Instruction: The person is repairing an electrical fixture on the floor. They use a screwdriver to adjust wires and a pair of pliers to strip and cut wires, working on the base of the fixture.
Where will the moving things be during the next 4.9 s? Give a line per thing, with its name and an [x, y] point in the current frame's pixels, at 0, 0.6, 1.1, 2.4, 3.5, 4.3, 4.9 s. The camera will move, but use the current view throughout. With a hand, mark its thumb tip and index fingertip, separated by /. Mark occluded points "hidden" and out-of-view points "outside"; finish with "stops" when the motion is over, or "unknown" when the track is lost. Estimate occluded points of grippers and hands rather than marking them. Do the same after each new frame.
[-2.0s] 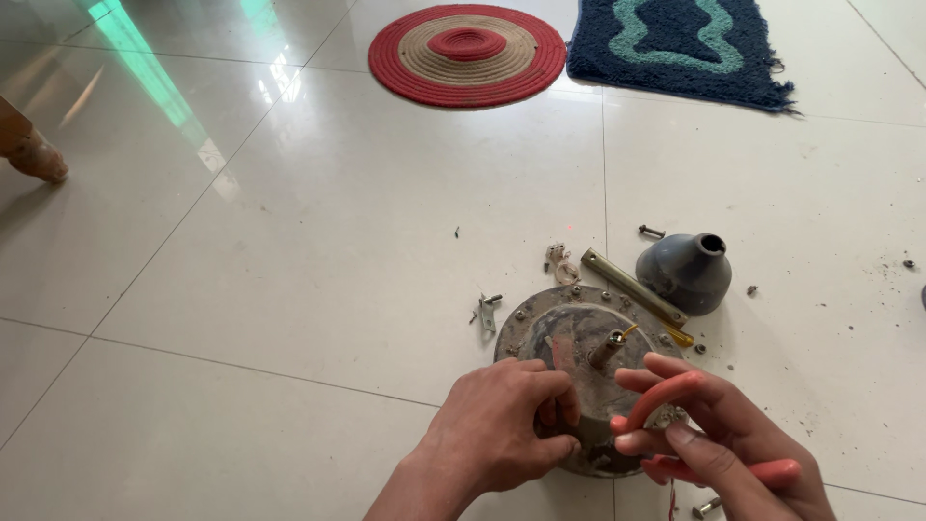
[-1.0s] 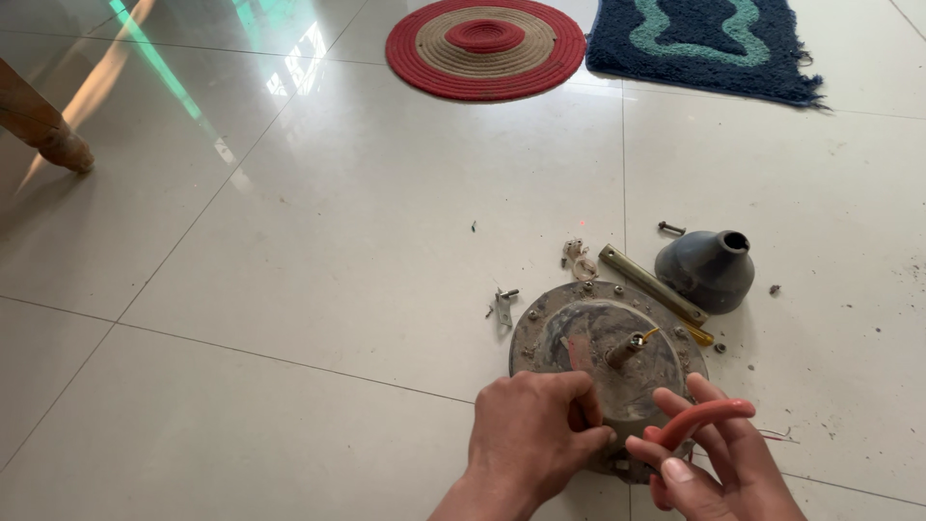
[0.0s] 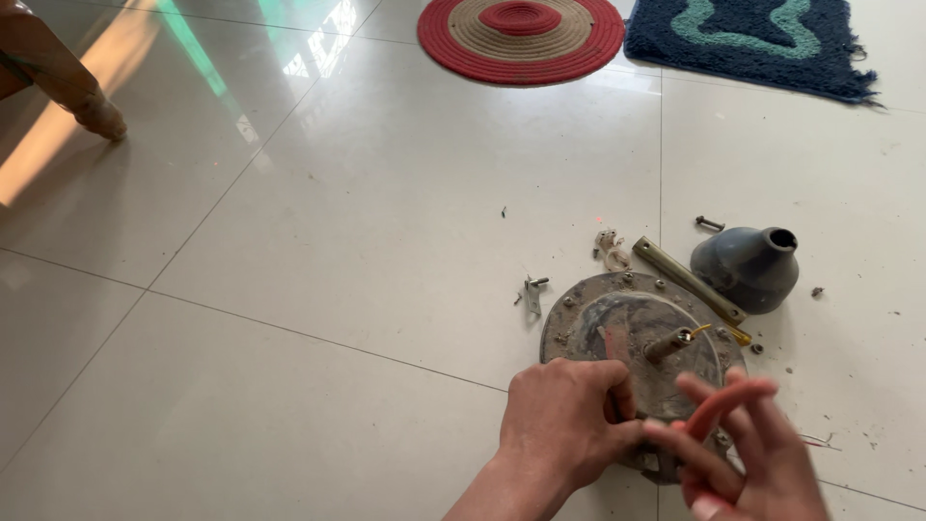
red-handled pliers: [703, 446] [700, 452] [703, 453] [720, 453] [730, 450] [714, 460] [713, 456]
right hand: [713, 480]/[740, 372] [723, 454]/[703, 400] [742, 471]/[727, 390] [740, 485]/[749, 359] [769, 483]/[792, 336] [743, 487]/[749, 369] [740, 486]/[737, 369]

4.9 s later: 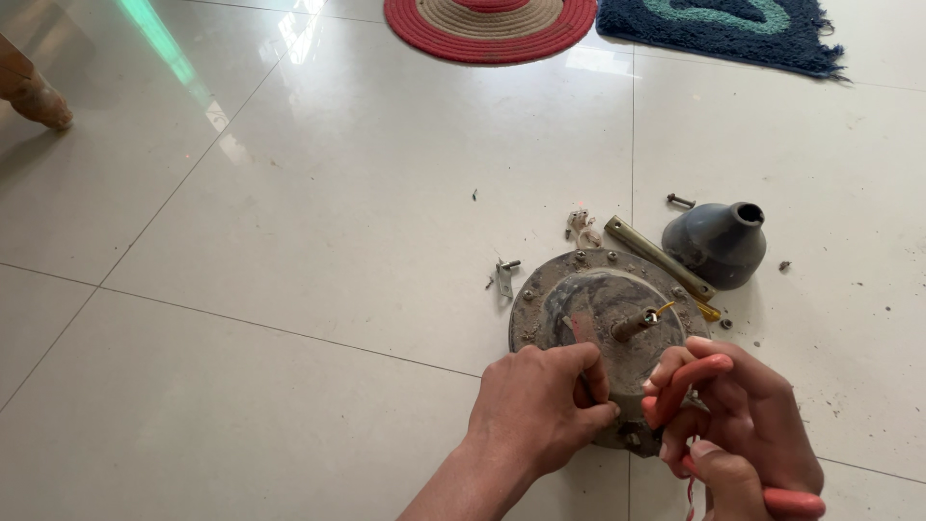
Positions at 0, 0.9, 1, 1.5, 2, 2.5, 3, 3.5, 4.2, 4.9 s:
red-handled pliers: [683, 431] [692, 425] [689, 428] [705, 420] [704, 420] [700, 420] [694, 422] [696, 420] [690, 427] [711, 413]
right hand: [708, 459]/[706, 344] [725, 439]/[727, 331] [723, 439]/[725, 332] [744, 424]/[748, 322] [743, 422]/[739, 325] [738, 421]/[733, 327] [736, 426]/[725, 336] [736, 425]/[726, 335] [733, 434]/[707, 332] [775, 371]/[768, 312]

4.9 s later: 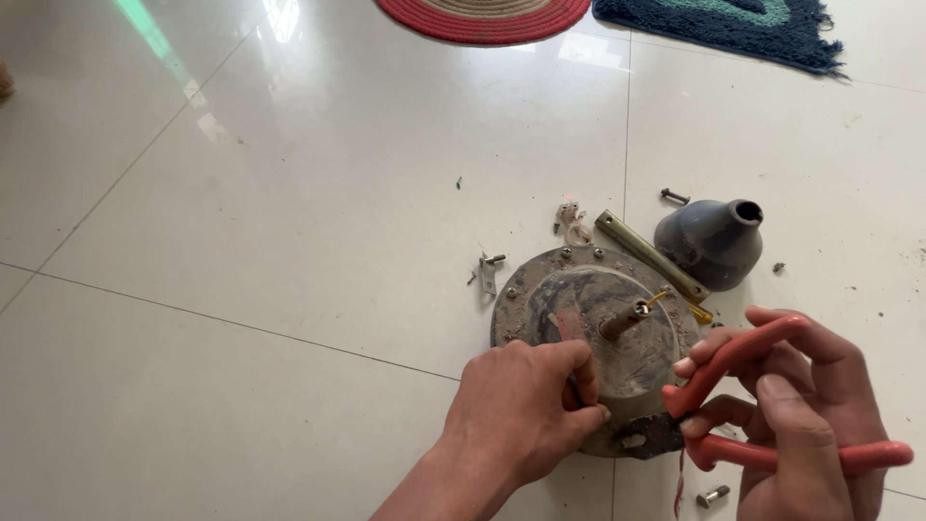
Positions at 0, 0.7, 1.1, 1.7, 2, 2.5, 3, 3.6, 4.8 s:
red-handled pliers: [702, 423] [711, 402] [698, 405] [690, 410] [691, 408] [689, 392] [678, 400] [686, 413] [709, 418]
left hand: [596, 417]/[578, 405] [592, 417]/[577, 408] [587, 422]/[573, 408] [581, 418]/[568, 404] [586, 418]/[571, 406] [585, 420]/[570, 408] [587, 417]/[571, 402] [596, 422]/[570, 399] [598, 392]/[588, 366]
right hand: [772, 380]/[765, 317] [786, 336]/[766, 301] [757, 337]/[732, 298] [724, 363]/[679, 351] [713, 368]/[686, 358] [708, 347]/[691, 330] [690, 366]/[676, 342] [675, 376]/[671, 369] [738, 355]/[711, 398]

